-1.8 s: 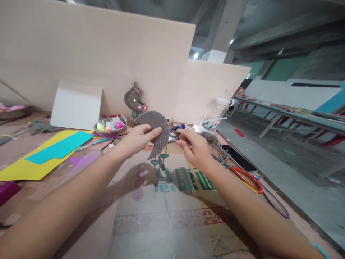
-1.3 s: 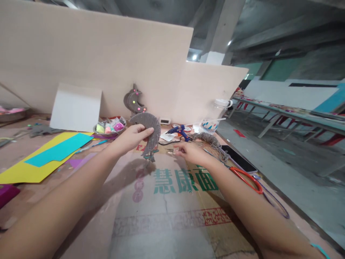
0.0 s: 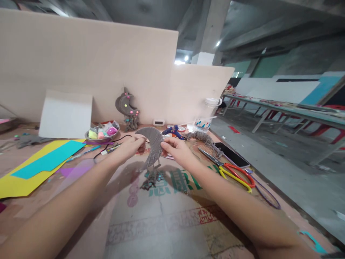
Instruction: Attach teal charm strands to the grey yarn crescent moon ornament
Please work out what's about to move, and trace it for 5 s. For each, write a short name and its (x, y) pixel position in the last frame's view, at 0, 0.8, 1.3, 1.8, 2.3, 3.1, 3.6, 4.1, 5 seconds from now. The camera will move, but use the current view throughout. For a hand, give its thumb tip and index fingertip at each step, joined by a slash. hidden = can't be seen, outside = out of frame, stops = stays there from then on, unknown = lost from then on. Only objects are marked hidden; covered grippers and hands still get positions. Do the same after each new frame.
grey yarn crescent moon with teal charms: (155, 143) (156, 137) (157, 139) (158, 139) (155, 135) stops
small pink thread snips: (170, 158) (170, 158) (170, 158) (170, 158) (166, 156) (170, 134) stops
left hand: (148, 141)/(141, 149) (157, 143)/(149, 150) (158, 143)/(150, 150) (158, 144)/(153, 150) (155, 140)/(151, 144) stops
right hand: (159, 143)/(161, 147) (162, 141)/(163, 140) (166, 137)/(164, 143) (165, 136)/(165, 138) (167, 158)/(168, 160) (172, 138)/(167, 130) (171, 139)/(167, 133) stops

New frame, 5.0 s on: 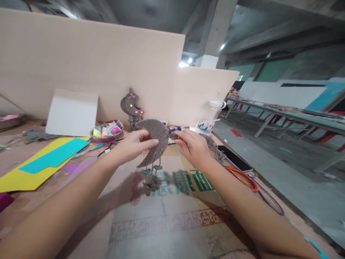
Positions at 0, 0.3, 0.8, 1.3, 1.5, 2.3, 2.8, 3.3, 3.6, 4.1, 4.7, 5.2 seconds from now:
grey yarn crescent moon with teal charms: (160, 135) (161, 135) (160, 134) (164, 142) (168, 147) (158, 133) (159, 133) (155, 131) (160, 131) (162, 132) (159, 130) (159, 130)
small pink thread snips: (174, 136) (174, 136) (173, 137) (179, 142) (181, 140) (188, 131) (183, 131) (177, 132) (179, 142) (177, 144) (185, 133) (178, 135)
left hand: (160, 140)/(158, 145) (159, 140)/(158, 144) (158, 139)/(156, 143) (164, 150)/(155, 155) (166, 153)/(157, 158) (158, 137)/(156, 141) (158, 139)/(156, 143) (155, 134)/(153, 139) (159, 136)/(156, 139) (163, 139)/(156, 145) (160, 133)/(151, 142) (159, 132)/(150, 142)
right hand: (176, 140)/(172, 134) (176, 139)/(172, 134) (176, 141)/(172, 135) (166, 146)/(172, 136) (176, 139)/(175, 142) (179, 132)/(174, 132) (172, 139)/(173, 143) (180, 134)/(175, 133) (166, 144)/(166, 144) (165, 145)/(170, 152) (178, 136)/(171, 140) (174, 142)/(171, 134)

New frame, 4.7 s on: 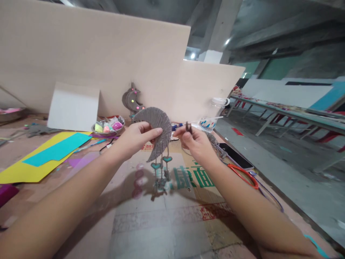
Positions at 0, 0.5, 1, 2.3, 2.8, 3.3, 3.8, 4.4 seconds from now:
small pink thread snips: (189, 129) (181, 131) (174, 137) (180, 133) (180, 135) (173, 140) (179, 135) (176, 138)
left hand: (163, 129)/(154, 138) (162, 128)/(153, 138) (163, 129)/(156, 137) (161, 128)/(154, 137) (159, 125)/(153, 135) (166, 129)/(164, 137) stops
right hand: (182, 132)/(174, 136) (178, 138)/(174, 130) (174, 141)/(173, 134) (178, 138)/(175, 131) (177, 141)/(174, 134) (174, 146)/(170, 138) (179, 141)/(175, 134) (176, 143)/(172, 137)

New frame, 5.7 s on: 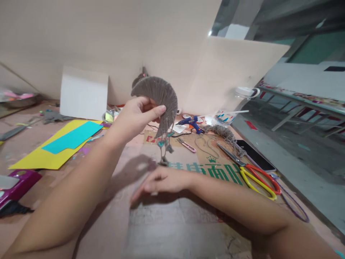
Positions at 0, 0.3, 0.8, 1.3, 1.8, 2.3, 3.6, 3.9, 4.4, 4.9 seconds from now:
grey yarn crescent moon with teal charms: (164, 98) (163, 95) (168, 103) (171, 107) (183, 134) (175, 159) stops
short piece of grey yarn: (205, 146) (205, 146) (205, 146) (205, 146) (205, 146) (206, 145) (181, 137) (181, 139) (179, 138) (179, 141)
left hand: (166, 105)/(162, 109) (164, 103)/(159, 108) (170, 110)/(165, 114) (172, 113)/(165, 119) (185, 140)/(176, 145) (173, 160)/(163, 167) (182, 131)/(181, 131) (186, 131)/(187, 133) (182, 131)/(177, 137) (186, 134)/(182, 140)
right hand: (144, 180)/(137, 175) (147, 167)/(140, 156) (205, 171)/(193, 186) (187, 178)/(174, 191) (210, 184)/(196, 174) (214, 146)/(210, 144) (182, 139)/(179, 128) (181, 143)/(176, 140) (190, 128)/(186, 134) (184, 138)/(183, 142)

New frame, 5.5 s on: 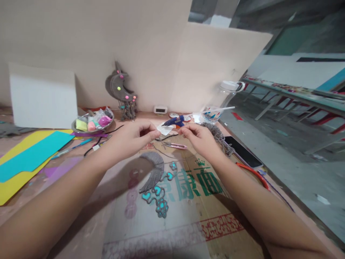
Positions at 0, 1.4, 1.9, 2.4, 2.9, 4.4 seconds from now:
short piece of grey yarn: (167, 137) (164, 146) (167, 146) (165, 149) (166, 141) (170, 144)
left hand: (161, 132)/(154, 140) (168, 138)/(164, 146) (169, 137)/(163, 144) (168, 138)/(163, 145) (165, 134)/(160, 140) (169, 148)/(172, 142)
right hand: (181, 129)/(179, 134) (172, 135)/(156, 143) (169, 139)/(156, 140) (166, 141)/(160, 149) (172, 134)/(161, 147) (169, 140)/(174, 153)

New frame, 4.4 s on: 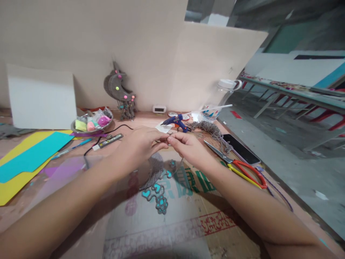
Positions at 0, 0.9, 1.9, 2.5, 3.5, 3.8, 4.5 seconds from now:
small pink thread snips: hidden hidden (174, 141) (173, 128) (166, 133) stops
short piece of grey yarn: (168, 141) (166, 141) (170, 147) (164, 139) (159, 136) stops
left hand: (167, 146)/(171, 139) (168, 146)/(173, 135) (163, 133)/(163, 138) (158, 123)/(156, 127) (162, 130)/(159, 134) stops
right hand: (167, 138)/(172, 150) (167, 140)/(168, 149) (177, 142)/(175, 143) (177, 131)/(169, 140) (170, 135)/(163, 141) stops

